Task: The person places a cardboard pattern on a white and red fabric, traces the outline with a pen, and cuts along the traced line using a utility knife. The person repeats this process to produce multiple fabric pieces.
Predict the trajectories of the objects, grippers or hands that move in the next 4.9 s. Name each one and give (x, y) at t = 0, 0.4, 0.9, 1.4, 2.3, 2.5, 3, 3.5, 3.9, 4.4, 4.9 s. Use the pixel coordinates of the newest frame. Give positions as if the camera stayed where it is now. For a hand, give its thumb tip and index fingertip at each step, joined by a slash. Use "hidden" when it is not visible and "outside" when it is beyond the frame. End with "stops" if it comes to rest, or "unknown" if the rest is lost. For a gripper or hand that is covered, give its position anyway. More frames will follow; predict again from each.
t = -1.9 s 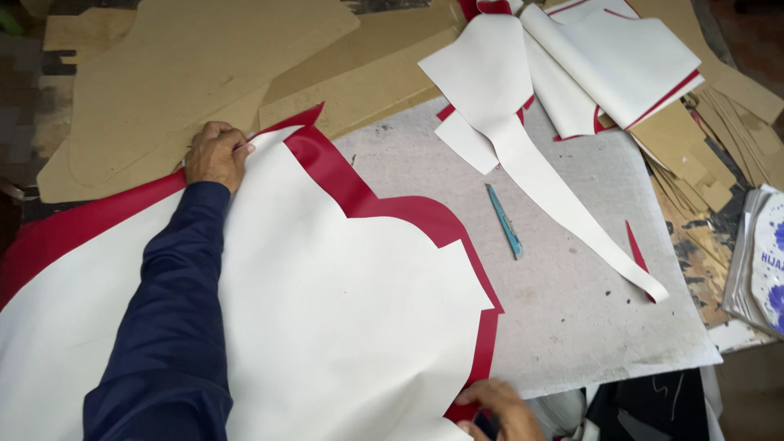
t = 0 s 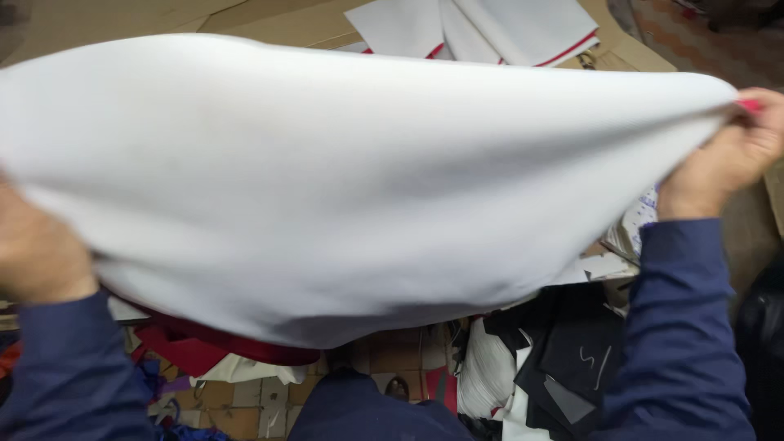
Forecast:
large white and red fabric sheet: (368, 190) (329, 211) (331, 216) (362, 245) (396, 258) (409, 251) (417, 249) (413, 248) (366, 251) (323, 186) (345, 222)
long white fabric strip with a wide end: (402, 31) (402, 31) (402, 31) (402, 31) (413, 60) (415, 52) (402, 33) stops
teal utility knife: (414, 163) (414, 163) (414, 163) (414, 163) (414, 163) (414, 163) (414, 154) (400, 135) (349, 33) stops
right hand: (729, 100)/(723, 97) (491, 212)/(508, 208) (505, 270)/(504, 266) (546, 297)/(550, 282) (423, 103)/(441, 93) (425, 72)/(440, 72) (407, 131)/(417, 107) (396, 139)/(401, 111) (428, 167)/(441, 147) (456, 71)/(462, 54) (514, 206)/(537, 198)

